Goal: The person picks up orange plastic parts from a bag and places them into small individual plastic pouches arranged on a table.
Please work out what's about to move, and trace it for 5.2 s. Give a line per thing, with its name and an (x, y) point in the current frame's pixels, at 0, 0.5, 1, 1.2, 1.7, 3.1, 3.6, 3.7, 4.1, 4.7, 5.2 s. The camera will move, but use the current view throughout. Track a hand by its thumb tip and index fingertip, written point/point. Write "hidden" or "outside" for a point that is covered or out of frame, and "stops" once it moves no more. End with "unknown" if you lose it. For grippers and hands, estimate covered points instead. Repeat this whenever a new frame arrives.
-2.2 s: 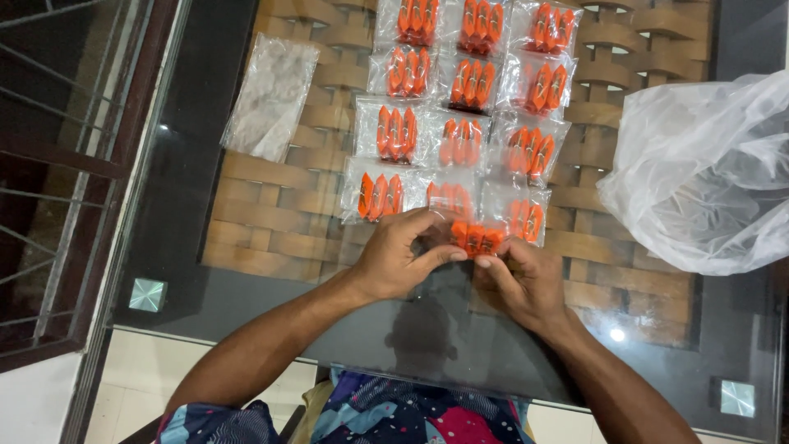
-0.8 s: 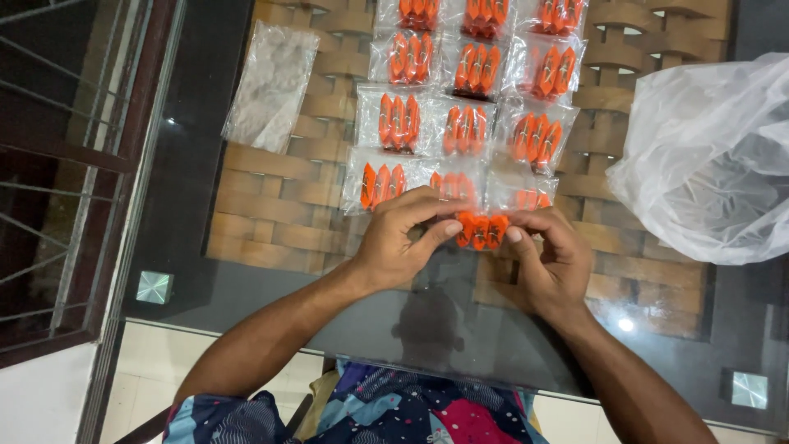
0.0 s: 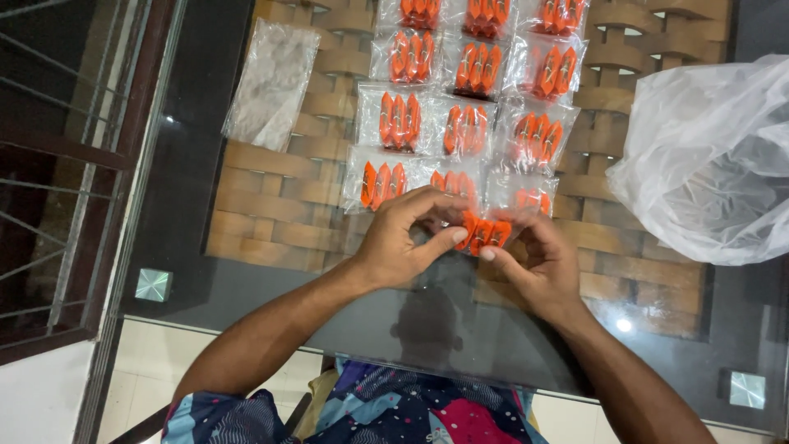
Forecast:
clear plastic pouch: (491, 203) (504, 200) (506, 196) (507, 195) (504, 198) (497, 194) (497, 194) (498, 194) (500, 193) (500, 198) (504, 202)
bunch of orange plastic clips: (483, 233) (477, 235) (454, 209) (453, 203) (448, 196) (441, 192) (439, 193) (440, 193) (444, 192) (449, 197) (457, 199)
left hand: (465, 232)/(468, 205) (463, 249)/(466, 189) (436, 204)/(441, 167) (439, 202)/(443, 161) (442, 197)/(440, 164) (434, 191)/(428, 162) (431, 187)/(424, 164) (432, 186)/(424, 163) (436, 193)/(433, 165) (429, 183)/(441, 165) (442, 206)/(440, 164)
right hand: (483, 247)/(499, 210) (510, 244)/(509, 223) (551, 216)/(551, 203) (541, 209)/(544, 198) (543, 210)/(567, 192) (553, 205)/(554, 202) (553, 206)/(577, 198) (550, 210)/(586, 197) (544, 219)/(554, 194) (536, 221)/(541, 180) (520, 233)/(517, 207)

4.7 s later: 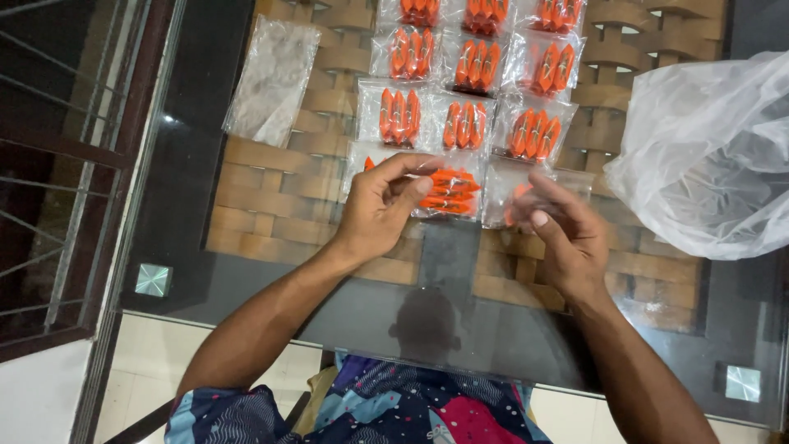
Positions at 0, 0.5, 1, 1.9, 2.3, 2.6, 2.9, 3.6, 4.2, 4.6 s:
bunch of orange plastic clips: (449, 191) (457, 193) (463, 195) (460, 192) (473, 203) (480, 203) (484, 207) (489, 214) (488, 208) (477, 198)
left hand: (429, 178)/(441, 160) (441, 200)/(440, 159) (447, 223)/(447, 161) (442, 202)/(437, 156) (448, 217)/(439, 167) (442, 205)/(440, 165) (435, 201)/(432, 162) (442, 199)/(445, 165) (440, 195)/(436, 162) (434, 186)/(426, 155)
right hand: (534, 215)/(539, 175) (519, 228)/(515, 202) (520, 226)/(527, 186) (516, 225)/(527, 182) (512, 230)/(524, 182) (509, 233)/(524, 183) (509, 233)/(521, 189) (500, 238)/(511, 204) (506, 226)/(513, 200) (540, 216)/(516, 191)

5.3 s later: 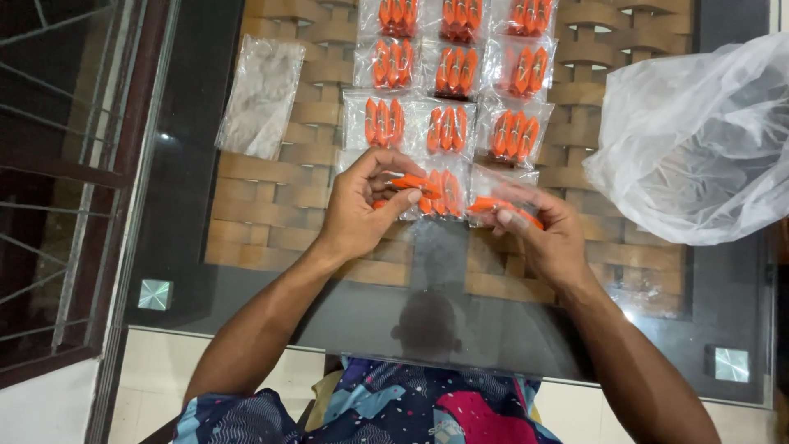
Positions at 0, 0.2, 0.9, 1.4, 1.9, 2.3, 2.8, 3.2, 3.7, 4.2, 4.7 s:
clear plastic pouch: (466, 192) (467, 193) (466, 198) (464, 193) (465, 193) (466, 195) (472, 195) (475, 201) (472, 202) (475, 206) (476, 210)
bunch of orange plastic clips: (459, 197) (460, 199) (457, 200) (459, 197) (452, 202) (451, 197) (452, 200) (452, 211) (448, 206) (454, 210) (447, 210)
left hand: (418, 192)/(411, 166) (421, 193)/(414, 168) (423, 200)/(415, 175) (421, 195)/(413, 167) (416, 193)/(402, 154) (420, 199)/(415, 172) (427, 200)/(422, 174) (427, 213)/(420, 188) (424, 207)/(413, 184) (439, 221)/(438, 184) (437, 223)/(447, 177)
right hand: (499, 215)/(502, 189) (503, 214)/(508, 188) (510, 207)/(510, 183) (511, 217)/(510, 190) (488, 221)/(490, 196) (503, 208)/(505, 186) (503, 214)/(517, 194) (496, 221)/(503, 217) (494, 226)/(503, 224) (492, 229)/(489, 222) (506, 219)/(481, 212)

